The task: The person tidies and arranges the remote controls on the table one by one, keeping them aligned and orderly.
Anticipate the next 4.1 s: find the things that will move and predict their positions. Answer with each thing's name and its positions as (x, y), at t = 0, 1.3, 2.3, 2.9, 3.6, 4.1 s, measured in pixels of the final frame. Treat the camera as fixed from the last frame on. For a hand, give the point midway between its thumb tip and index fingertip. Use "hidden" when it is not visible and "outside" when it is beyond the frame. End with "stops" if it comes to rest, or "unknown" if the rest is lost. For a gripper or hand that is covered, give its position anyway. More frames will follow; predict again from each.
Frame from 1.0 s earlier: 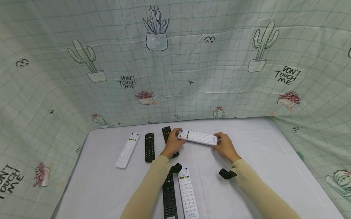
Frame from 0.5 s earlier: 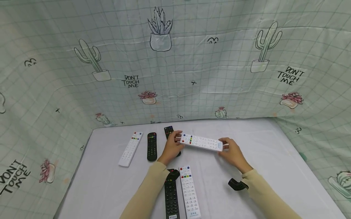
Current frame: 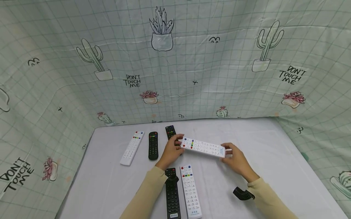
long white remote control: (203, 147) (206, 163) (209, 175) (209, 180) (209, 183) (209, 186)
left hand: (185, 141) (188, 150) (198, 154) (200, 158) (201, 160) (203, 163)
right hand: (221, 152) (224, 172) (221, 189) (219, 195) (217, 197) (216, 200)

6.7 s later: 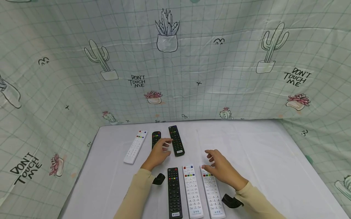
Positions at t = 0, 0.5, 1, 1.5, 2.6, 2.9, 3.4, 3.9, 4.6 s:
rectangular black remote control: (176, 141) (176, 141) (176, 141) (176, 140) (175, 140) (177, 141) (182, 141) (187, 144) (193, 152)
left hand: (173, 145) (167, 141) (168, 138) (170, 135) (169, 131) (170, 131) (170, 133) (173, 136) (177, 147)
right hand: (205, 158) (194, 151) (186, 148) (182, 147) (185, 149) (187, 149) (195, 148) (202, 149) (210, 155)

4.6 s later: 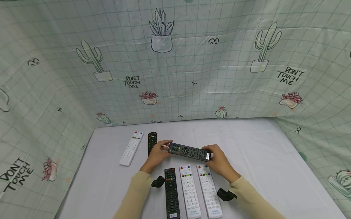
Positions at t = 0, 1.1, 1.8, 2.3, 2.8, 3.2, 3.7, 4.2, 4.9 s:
rectangular black remote control: (190, 152) (204, 165) (215, 169) (222, 174) (226, 177) (229, 179) (230, 181) stops
left hand: (173, 147) (187, 157) (196, 158) (203, 156) (209, 157) (214, 159) (217, 160) (219, 161) (219, 162)
right hand: (207, 155) (222, 168) (231, 175) (236, 183) (236, 189) (235, 193) (234, 195) stops

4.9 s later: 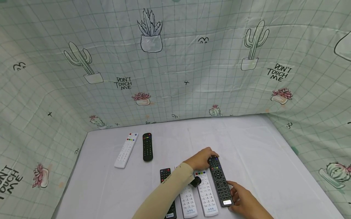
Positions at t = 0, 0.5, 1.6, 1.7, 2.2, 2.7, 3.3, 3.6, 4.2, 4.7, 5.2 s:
rectangular black remote control: (220, 181) (221, 182) (209, 178) stops
left hand: (214, 160) (212, 158) (166, 147) (164, 147) (151, 145) (145, 143) (144, 140) (143, 139) (145, 138) stops
right hand: (228, 193) (229, 192) (205, 168) (201, 167) (185, 161) (170, 157) (155, 155) (153, 155) (150, 154) (151, 152) (154, 154)

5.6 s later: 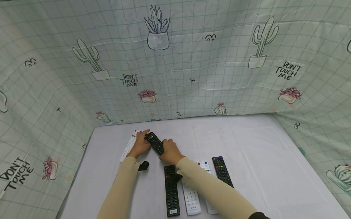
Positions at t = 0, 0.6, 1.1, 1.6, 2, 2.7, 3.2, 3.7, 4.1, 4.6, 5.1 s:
short rounded black remote control: (156, 144) (164, 144) (175, 147) (187, 152) (199, 155) (218, 160) (227, 163) (234, 166) (237, 169) (239, 172) (239, 173)
left hand: (150, 137) (155, 139) (163, 144) (173, 149) (184, 150) (202, 152) (212, 152) (219, 153) (225, 152) (230, 154) (232, 155)
right hand: (164, 150) (177, 148) (190, 148) (203, 154) (214, 159) (232, 166) (240, 172) (244, 178) (247, 181) (249, 184) (247, 185)

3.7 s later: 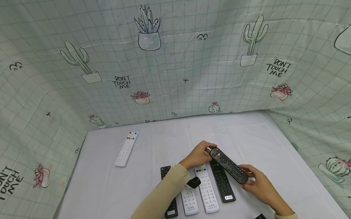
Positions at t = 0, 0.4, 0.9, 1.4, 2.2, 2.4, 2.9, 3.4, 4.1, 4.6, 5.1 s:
short rounded black remote control: (229, 165) (232, 167) (235, 170) (235, 171) stops
left hand: (215, 151) (221, 151) (226, 153) (228, 153) (229, 155) (229, 156) (228, 156) (220, 151) (183, 143) (159, 144) (141, 148)
right hand: (240, 175) (243, 178) (244, 181) (243, 182) (243, 183) (243, 184) (242, 184) (245, 184) (228, 171) (203, 171) (180, 169)

